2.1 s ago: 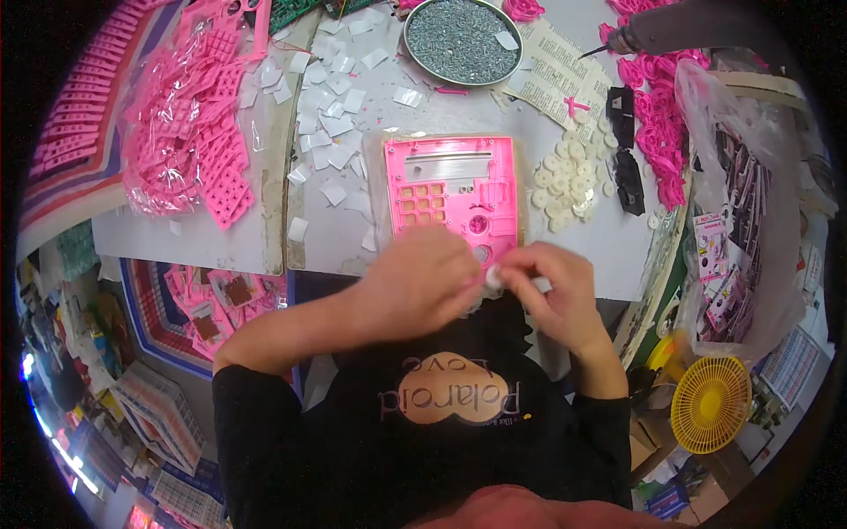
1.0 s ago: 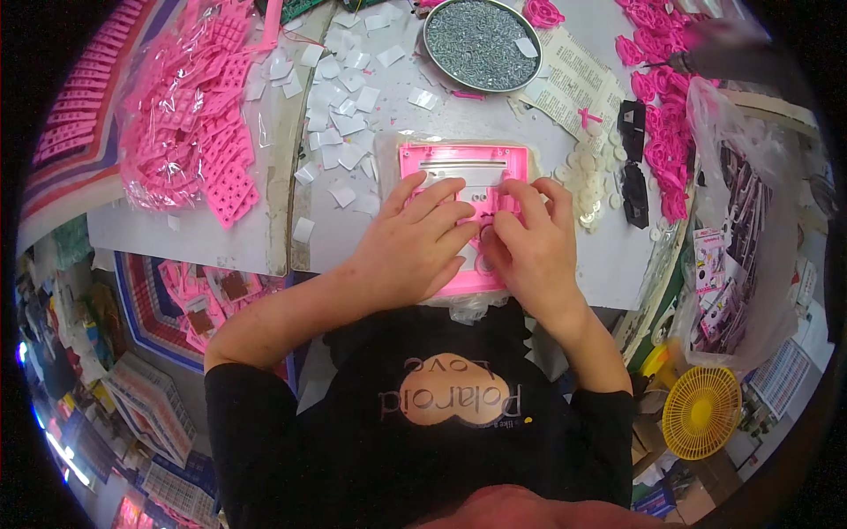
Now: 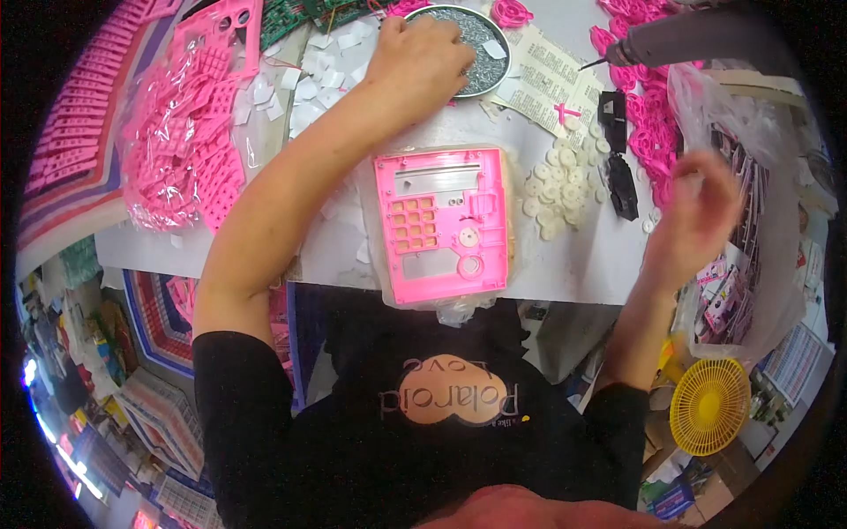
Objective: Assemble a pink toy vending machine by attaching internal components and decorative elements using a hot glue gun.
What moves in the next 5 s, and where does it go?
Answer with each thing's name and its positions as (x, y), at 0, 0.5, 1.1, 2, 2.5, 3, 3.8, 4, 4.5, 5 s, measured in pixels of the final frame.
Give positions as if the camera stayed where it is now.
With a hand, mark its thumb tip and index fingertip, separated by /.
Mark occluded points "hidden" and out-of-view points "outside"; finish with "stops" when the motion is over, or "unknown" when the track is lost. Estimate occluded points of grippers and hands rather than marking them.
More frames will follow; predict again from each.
grey electric screwdriver: (688, 40) (690, 65) (688, 320) (595, 309) (693, 358) (657, 403) hidden hidden hidden hidden
pink keypad button grid: hidden hidden hidden hidden hidden hidden (255, 141) (332, 220) (386, 251) (364, 245)
left hand: (458, 70)/(456, 67) (469, 73)/(464, 71) (470, 260)/(476, 254) (452, 267)/(453, 262) (460, 268)/(468, 256) (470, 270)/(468, 262) (265, 116)/(282, 122) (344, 165)/(359, 176) (364, 274)/(372, 261) (347, 245)/(348, 233)
right hand: (669, 174)/(695, 155) (669, 63)/(631, 5) (613, 346)/(613, 293) (489, 278)/(501, 259) (607, 357)/(603, 297) (581, 378)/(572, 312) (666, 162)/(749, 146) (500, 247)/(521, 228) (435, 240)/(430, 216) (430, 250)/(421, 201)

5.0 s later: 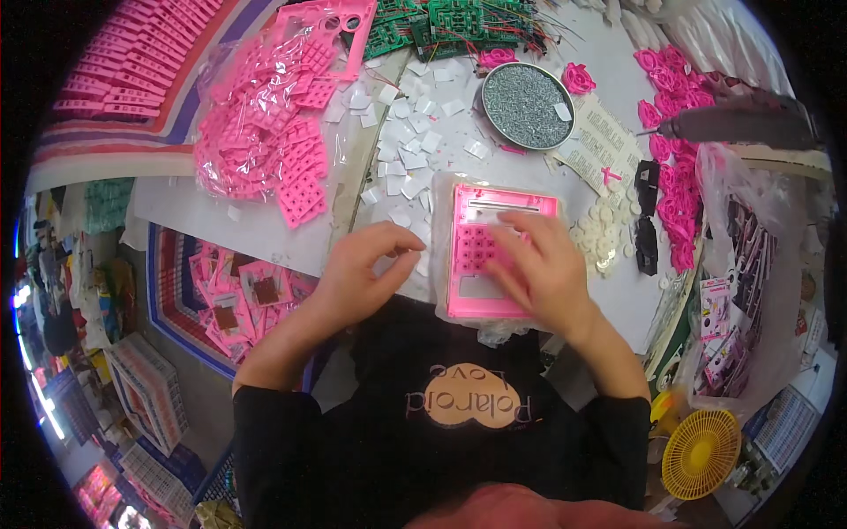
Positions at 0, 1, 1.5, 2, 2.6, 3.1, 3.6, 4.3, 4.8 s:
pink keypad button grid: (476, 249) (492, 260) (500, 266) (500, 266) (500, 266) (500, 266) (500, 266) (500, 266) hidden
brown-backed circuit board with wires: hidden outside outside (480, 218) (455, 241) (428, 237) (441, 250) (513, 367) (486, 252)
left hand: (414, 256)/(417, 246) outside outside (424, 247)/(424, 187) (462, 257)/(471, 229) (444, 263)/(462, 226) (450, 273)/(468, 248) (471, 369)/(477, 354) (439, 360)/(452, 319)
right hand: (485, 274)/(487, 230) (465, 327)/(463, 252) (492, 297)/(501, 227) (505, 213)/(499, 201) (519, 163)/(499, 149) (506, 215)/(495, 204) (558, 250)/(548, 250) (507, 381)/(488, 319) (489, 254)/(487, 227)

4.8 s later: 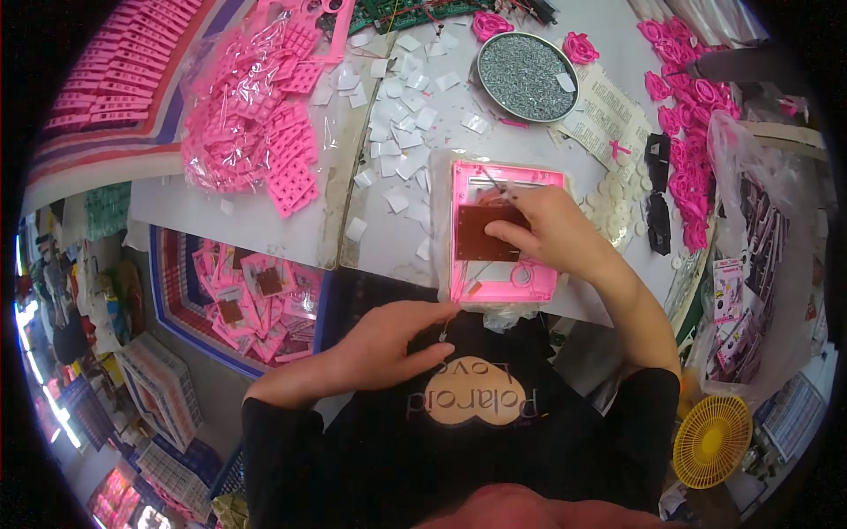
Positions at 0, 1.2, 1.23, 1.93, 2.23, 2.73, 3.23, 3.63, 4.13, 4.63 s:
grey electric screwdriver: (741, 66) (741, 66) (741, 66) (741, 66) (741, 66) (748, 120) (648, 234) (627, 243) (651, 255) (591, 256)
left hand: (442, 348)/(455, 305) (492, 169)/(492, 154) (507, 128)/(502, 119) (525, 143)/(511, 139) (480, 228)/(476, 220) (472, 243)/(473, 238) (471, 251)/(473, 245) (474, 250)/(476, 241) (455, 243)/(447, 242) (440, 260)/(430, 261)
right hand: (492, 234)/(488, 206) (494, 284)/(486, 237) (493, 285)/(485, 238) (499, 280)/(489, 235) (500, 287)/(492, 244) (733, 126)/(726, 66) (546, 221)/(569, 190) (509, 221)/(538, 204) (545, 273)/(562, 229) (483, 273)/(501, 233)

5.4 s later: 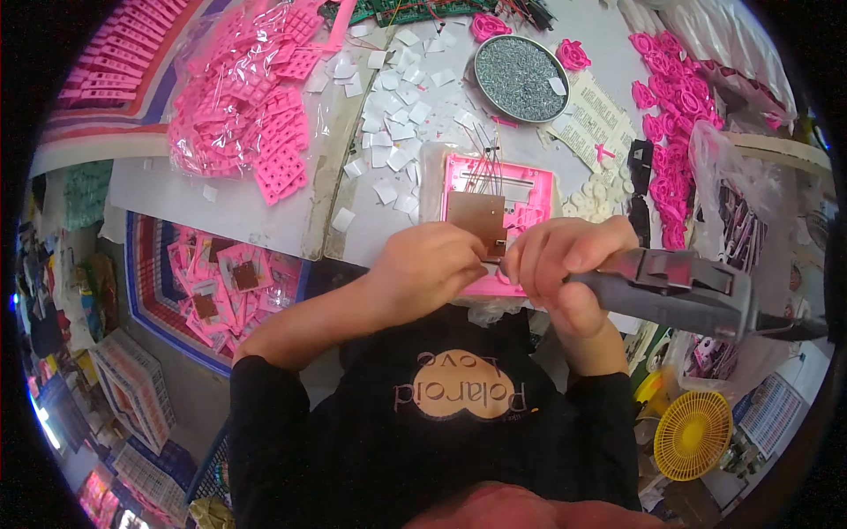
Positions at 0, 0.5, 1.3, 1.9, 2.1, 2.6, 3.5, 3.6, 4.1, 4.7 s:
grey electric screwdriver: (662, 290) (590, 305) (637, 301) (606, 222) (593, 216) (590, 211) (654, 267) (665, 288) (740, 156) (740, 156)
left hand: (468, 267)/(472, 259) (448, 254)/(445, 252) (465, 266)/(463, 261) (433, 256)/(415, 262) (427, 247)/(416, 250) (428, 243)/(425, 238) (460, 245)/(458, 240) (473, 253)/(469, 243) (416, 286)/(414, 266) (478, 249)/(472, 238)
right hand: (564, 297)/(579, 250) (480, 285)/(501, 268) (530, 325)/(547, 278) (488, 226)/(514, 191) (479, 219)/(500, 184) (478, 215)/(499, 181) (558, 279)/(560, 222) (567, 296)/(570, 239) (550, 269)/(587, 230) (498, 236)/(500, 235)

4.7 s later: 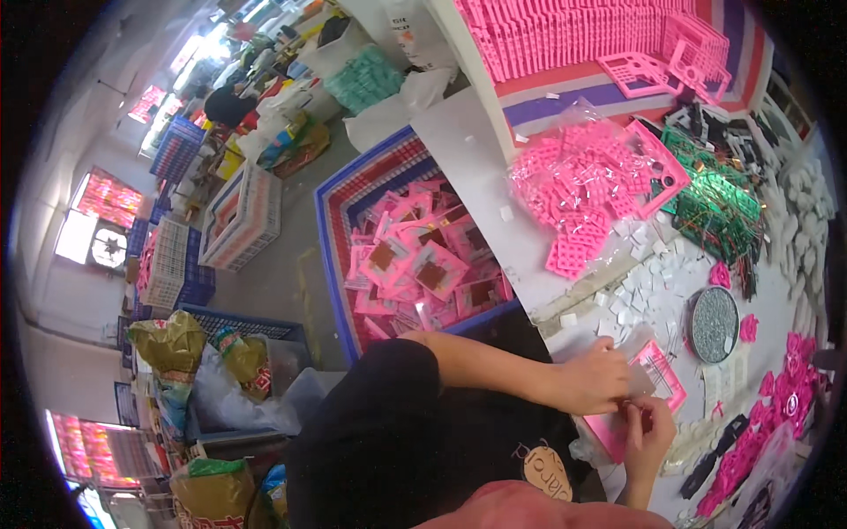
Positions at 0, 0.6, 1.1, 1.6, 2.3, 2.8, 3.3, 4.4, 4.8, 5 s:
left hand: (613, 408)/(616, 399) (609, 432)/(607, 423) (599, 411)/(610, 403) (602, 408)/(610, 408) (605, 408)/(610, 407) (606, 399)/(616, 394) (600, 385)/(614, 381) (559, 382)/(571, 372) (583, 374)/(591, 369) (606, 395)/(615, 393)
right hand: (632, 408)/(634, 409) (625, 426)/(627, 427) (624, 419)/(633, 414) (617, 418)/(627, 412) (615, 417)/(625, 412) (596, 422)/(607, 416) (589, 430)/(601, 422) (584, 427)/(601, 403) (580, 441)/(598, 413) (583, 436)/(602, 411)

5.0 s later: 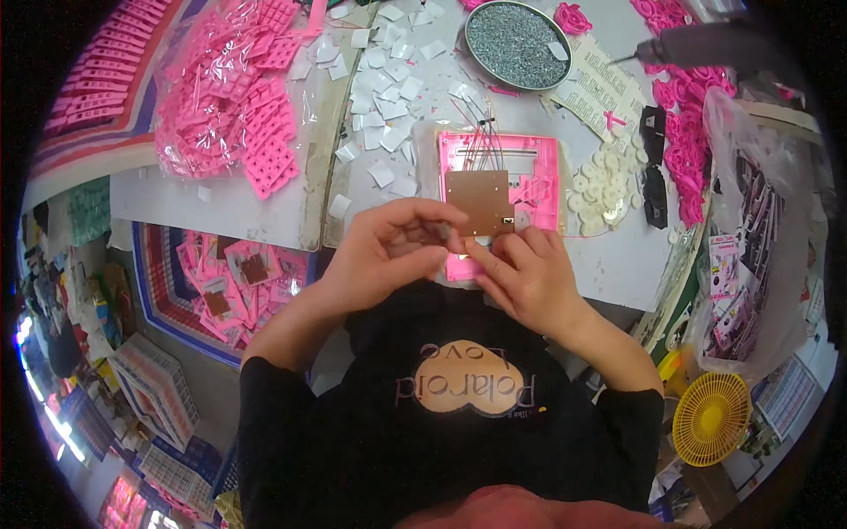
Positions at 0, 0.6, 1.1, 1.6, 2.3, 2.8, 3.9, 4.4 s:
left hand: (447, 248)/(456, 233) (507, 268)/(508, 248) (481, 280)/(485, 271) (478, 289)/(522, 269) (463, 156)/(458, 128) (464, 169)/(457, 142) (465, 143)/(452, 128) (487, 147)/(490, 124)
right hand: (484, 281)/(474, 245) (531, 268)/(534, 250) (542, 283)/(538, 274) (556, 300)/(537, 258) (494, 155)/(506, 154) (486, 158)/(497, 155) (473, 201)/(469, 189) (507, 126)/(504, 111)

